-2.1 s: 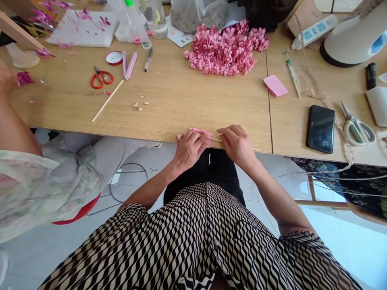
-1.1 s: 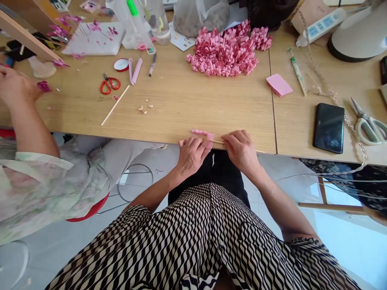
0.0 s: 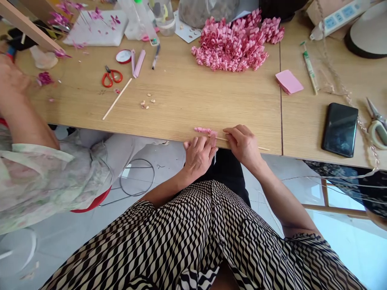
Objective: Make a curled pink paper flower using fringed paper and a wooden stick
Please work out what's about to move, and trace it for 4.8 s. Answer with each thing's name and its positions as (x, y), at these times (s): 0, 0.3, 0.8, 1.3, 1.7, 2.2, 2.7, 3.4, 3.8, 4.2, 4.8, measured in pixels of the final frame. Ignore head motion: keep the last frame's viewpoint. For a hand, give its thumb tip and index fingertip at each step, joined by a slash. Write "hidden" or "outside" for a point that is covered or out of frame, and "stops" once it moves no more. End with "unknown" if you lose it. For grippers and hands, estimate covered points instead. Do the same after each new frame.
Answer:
thin wooden stick: (239, 143) (239, 142) (241, 138) (241, 138) (242, 137) (244, 134) (244, 135) (243, 135) (248, 137) (246, 135) (241, 134)
fringed pink paper strip: (207, 133) (207, 132) (206, 130) (206, 131) (206, 131) (210, 129) (215, 136) (215, 136) (216, 136) (216, 134) (215, 132)
left hand: (219, 145)/(216, 133) (219, 145)/(216, 133) (220, 143)/(216, 132) (216, 142)/(215, 131) (216, 143)/(213, 131) (213, 139)/(213, 129) (214, 129)/(217, 129) (216, 130)/(215, 131) (216, 131)/(215, 129) (216, 131)/(215, 129) (215, 130)/(214, 125)

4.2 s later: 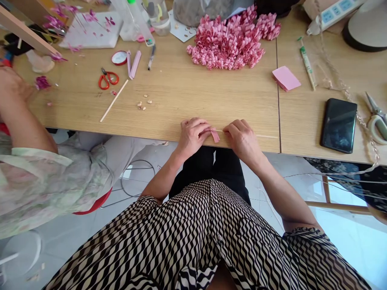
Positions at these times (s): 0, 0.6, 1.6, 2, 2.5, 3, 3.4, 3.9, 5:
thin wooden stick: (243, 134) (238, 133) (239, 135) (239, 128) (238, 129) (245, 129) (236, 134) (228, 132) (227, 132)
fringed pink paper strip: (213, 134) (212, 132) (213, 131) (211, 134) (214, 134) (210, 135) (209, 135) (204, 131) (204, 131)
left hand: (213, 131)/(212, 129) (212, 130)/(211, 125) (209, 129)/(211, 124) (210, 128)/(210, 124) (213, 129)/(213, 126) (211, 129)/(210, 129) (206, 132)/(204, 129) stops
right hand: (228, 131)/(223, 133) (225, 130)/(220, 133) (222, 130)/(219, 134) (223, 127)/(218, 131) (218, 127)/(216, 132) (230, 126)/(223, 130) (214, 130)/(216, 131) (207, 129)/(210, 135) (207, 129)/(209, 135)

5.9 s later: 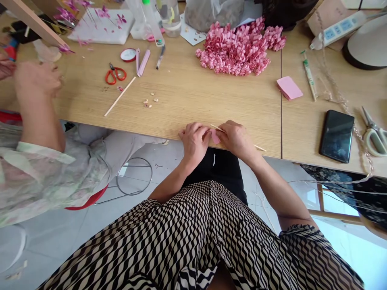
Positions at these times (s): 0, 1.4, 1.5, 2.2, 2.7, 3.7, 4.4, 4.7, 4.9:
thin wooden stick: (238, 137) (239, 146) (238, 146) (239, 147) (238, 147) (238, 145) stops
fringed pink paper strip: (213, 135) (205, 135) stops
left hand: (212, 131)/(211, 131) (205, 149)/(208, 147) (205, 149)/(208, 146) (207, 148)/(210, 144) (209, 145)/(210, 144) (211, 145)/(210, 136) (210, 148)/(210, 141) (211, 143)/(211, 136) (212, 146)/(212, 137)
right hand: (218, 130)/(218, 136) (220, 143)/(215, 148) (220, 144)/(216, 148) (221, 144)/(216, 148) (219, 144)/(215, 145) (216, 141)/(213, 143) (210, 136)/(212, 137) stops

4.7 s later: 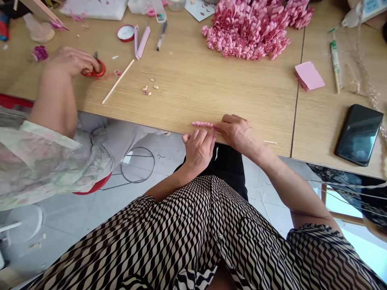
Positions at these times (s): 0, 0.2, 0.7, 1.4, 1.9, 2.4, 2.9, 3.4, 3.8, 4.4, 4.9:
fringed pink paper strip: (206, 126) (206, 127) (206, 125) (207, 126) (206, 124) (205, 125) (206, 125) (213, 130) (211, 131) stops
left hand: (214, 137)/(214, 129) (214, 140)/(215, 130) (215, 139)/(214, 129) (221, 144)/(217, 129) (223, 139)/(217, 127) (221, 138)/(217, 126) (220, 137)/(217, 125) (211, 126)/(212, 118) (209, 124)/(213, 122) stops
right hand: (216, 127)/(216, 131) (215, 128)/(216, 131) (217, 128)/(215, 131) (222, 129)/(217, 132) (238, 119)/(230, 116) (239, 119)/(232, 116) (237, 120)/(230, 117) (231, 129)/(227, 131) stops

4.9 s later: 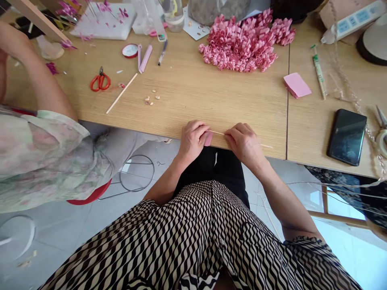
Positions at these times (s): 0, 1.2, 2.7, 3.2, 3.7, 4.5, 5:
left hand: (208, 130)/(211, 128) (209, 131)/(211, 129) (208, 145)/(210, 141) (209, 148)/(211, 141) (210, 149)/(211, 140) (213, 147)/(210, 135) (208, 150)/(209, 141)
right hand: (228, 134)/(224, 137) (225, 133)/(222, 137) (227, 139)/(223, 144) (227, 140)/(224, 146) (226, 141)/(223, 145) (221, 137)/(215, 139) (214, 138)/(211, 141)

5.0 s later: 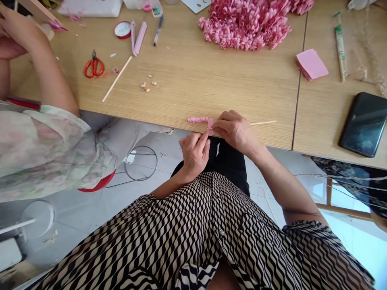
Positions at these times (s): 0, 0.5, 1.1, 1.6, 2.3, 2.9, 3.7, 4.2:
fringed pink paper strip: (204, 122) (202, 120) (202, 119) (202, 120) (202, 119) (203, 118) (210, 127) (209, 128)
left hand: (208, 140)/(210, 130) (213, 134)/(212, 122) (216, 135)/(212, 120) (219, 134)/(215, 121) (220, 133)/(214, 120) (219, 132)/(215, 120) (208, 119)/(212, 115) (207, 119)/(210, 118)
right hand: (214, 127)/(212, 130) (225, 124)/(220, 128) (224, 126)/(220, 126) (223, 125)/(219, 124) (232, 121)/(225, 116) (233, 121)/(225, 117) (227, 121)/(224, 124) (228, 120)/(225, 124)

